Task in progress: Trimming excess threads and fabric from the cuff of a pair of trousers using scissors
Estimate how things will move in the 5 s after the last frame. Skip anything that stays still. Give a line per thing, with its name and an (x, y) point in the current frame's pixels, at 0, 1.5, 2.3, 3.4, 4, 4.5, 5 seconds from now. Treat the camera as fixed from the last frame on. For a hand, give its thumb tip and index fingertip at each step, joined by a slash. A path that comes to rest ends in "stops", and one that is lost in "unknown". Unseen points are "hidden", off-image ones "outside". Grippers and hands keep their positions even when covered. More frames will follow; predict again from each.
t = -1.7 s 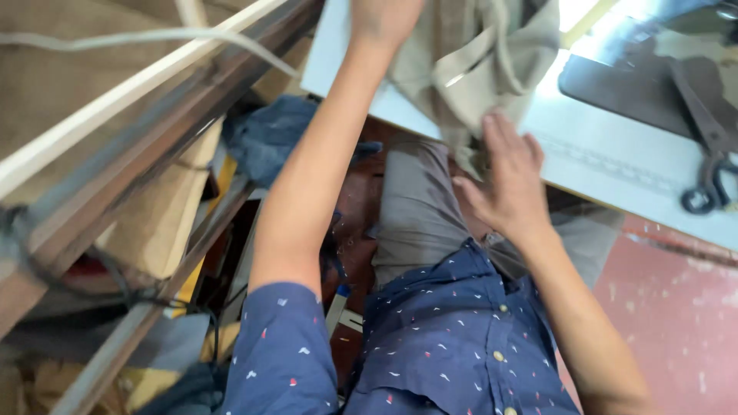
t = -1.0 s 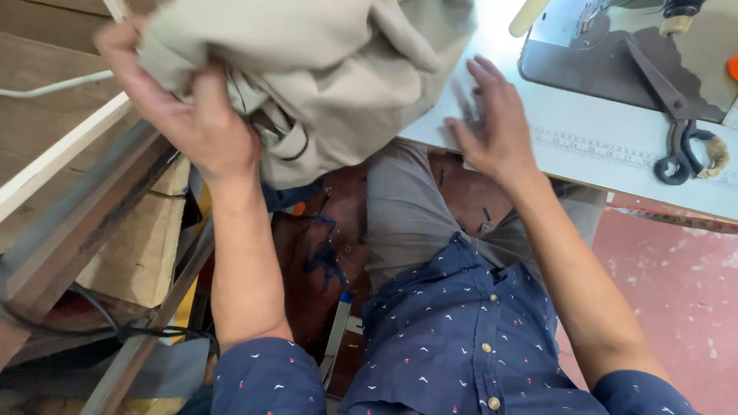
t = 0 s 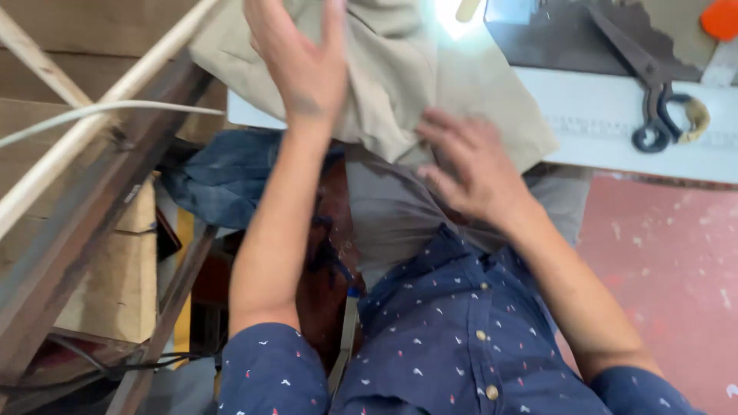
beige trousers: (386, 69) (382, 79) (355, 66) (366, 76) (354, 68) (356, 72) (362, 69)
small cream sewing lamp: (468, 9) (468, 9) (468, 9) (468, 9) (509, 20) hidden hidden
left hand: (331, 1)/outside (508, 174)/(492, 126) (465, 68)/(459, 71) (513, 139)/(491, 86) (506, 10)/(507, 51) (519, 39)/(503, 38) (478, 81)/(486, 69)
right hand: (419, 171)/(418, 130) (501, 101)/(521, 91) (520, 80)/(526, 68) (532, 78)/(517, 66) (513, 91)/(504, 76) (517, 93)/(514, 82) (518, 84)/(526, 52)

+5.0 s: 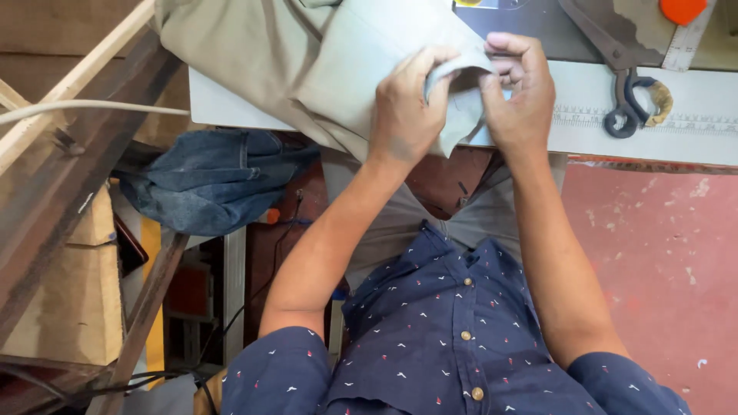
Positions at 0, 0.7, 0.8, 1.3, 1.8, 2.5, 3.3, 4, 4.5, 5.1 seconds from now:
large black-handled scissors: (619, 55) (619, 55) (619, 55) (574, 55) (518, 131) (492, 114) (495, 108) stops
left hand: (448, 72)/(455, 58) (456, 75)/(449, 85) (461, 72)/(454, 84) (469, 89)/(465, 92) (467, 92)/(467, 93) (462, 96)/(451, 109) (461, 94)/(451, 107) (458, 94)/(450, 105) (461, 92)/(448, 110) (458, 102)/(458, 100)
right hand: (488, 73)/(493, 40) (519, 8)/(521, 41) (536, 18)/(536, 9) (576, 55)/(573, 49) (502, 134)/(512, 128) (488, 113)/(497, 132) (489, 107)/(497, 125) (486, 105)/(495, 123) (485, 109)/(496, 126) (487, 114)/(502, 135)

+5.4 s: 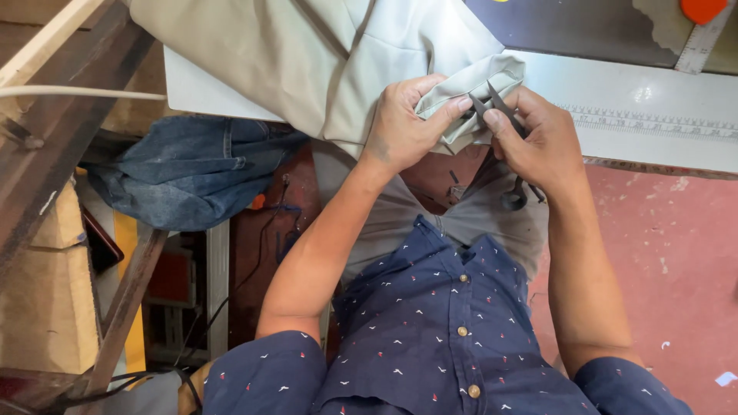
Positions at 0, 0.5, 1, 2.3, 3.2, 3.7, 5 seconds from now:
large black-handled scissors: (505, 114) (506, 113) (531, 120) (512, 115) (511, 114) (509, 114) (504, 111)
right hand: (488, 113)/(502, 133) (489, 112)/(502, 131) (515, 111)/(523, 120) (488, 108)/(505, 120) (484, 107)/(499, 118) (485, 103)/(500, 116) (480, 101)/(499, 119)

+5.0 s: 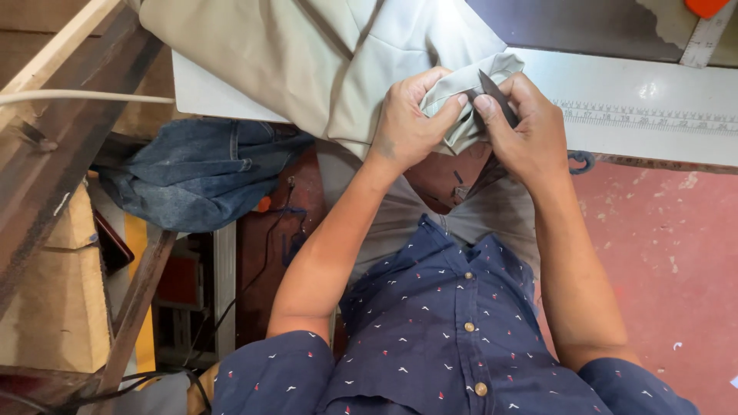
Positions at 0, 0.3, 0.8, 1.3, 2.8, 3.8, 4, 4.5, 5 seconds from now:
beige trousers: (332, 63) (333, 64) (337, 59) (339, 60) (337, 58) (335, 61) (330, 66) (350, 53) (345, 50)
large black-handled scissors: (506, 110) (511, 111) (515, 106) (521, 108) (513, 119) (513, 125) (499, 124) (597, 92) (604, 75)
left hand: (460, 97)/(461, 101) (458, 102)/(456, 109) (476, 102)/(479, 90) (476, 105)/(489, 101) (464, 119)/(475, 112) (467, 112)/(466, 97) (459, 80)/(460, 82) (460, 92)/(468, 93) (469, 85)/(472, 87)
right hand: (482, 100)/(501, 117) (488, 101)/(505, 115) (491, 98)/(512, 112) (496, 100)/(517, 116) (486, 111)/(509, 121) (477, 129)/(510, 120) (454, 137)/(500, 116) (568, 51)/(539, 53) (536, 76)/(581, 41)

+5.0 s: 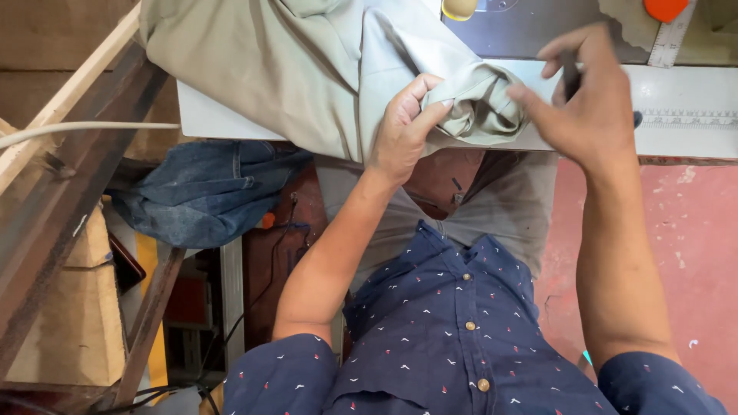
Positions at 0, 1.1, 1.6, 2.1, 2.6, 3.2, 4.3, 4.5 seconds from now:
beige trousers: (334, 75) (344, 78) (348, 85) (358, 99) (367, 87) (359, 87) (365, 85) (358, 82)
large black-handled scissors: (572, 85) (543, 141) (543, 142) (555, 154) (569, 156) (553, 156) (550, 157) (574, 154)
left hand: (449, 100)/(452, 101) (493, 118)/(493, 120) (504, 135)/(507, 132) (501, 151)/(504, 152) (504, 153)/(512, 144) (514, 150)/(514, 148) (503, 134)/(499, 137) (478, 128)/(474, 128)
right hand: (510, 89)/(548, 56) (520, 140)/(545, 135) (516, 136)/(541, 140) (529, 149)/(554, 149) (544, 147)/(562, 151) (527, 147)/(547, 150) (499, 170)/(550, 135) (546, 141)/(551, 147)

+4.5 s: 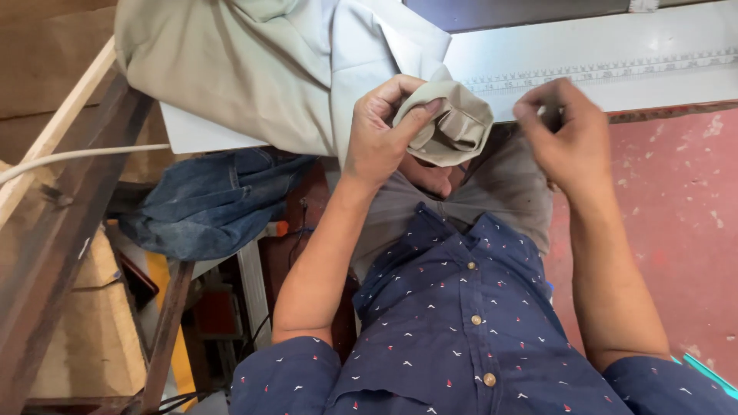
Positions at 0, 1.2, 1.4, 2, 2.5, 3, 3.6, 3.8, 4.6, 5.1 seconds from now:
beige trousers: (311, 75) (319, 68) (322, 69) (323, 70) (323, 72) (326, 71) (326, 68) stops
large black-handled scissors: (551, 116) (656, 98) (540, 103) (533, 109) (544, 102) (532, 107) (533, 108) stops
left hand: (438, 103)/(436, 104) (477, 79)/(475, 82) (484, 84)/(481, 89) (487, 98)/(487, 100) (484, 104)/(488, 102) (496, 105)/(498, 100) (491, 101)/(495, 98) (491, 99)/(496, 98) (495, 98)/(498, 100) (496, 99)/(502, 99)
right hand: (521, 108)/(526, 113) (589, 29)/(593, 17) (527, 99)/(539, 110) (509, 103)/(530, 104) (523, 95)/(541, 97) (508, 98)/(526, 104) (514, 98)/(533, 102) (512, 95)/(527, 104) (516, 96)/(532, 104) (518, 98)/(530, 102)

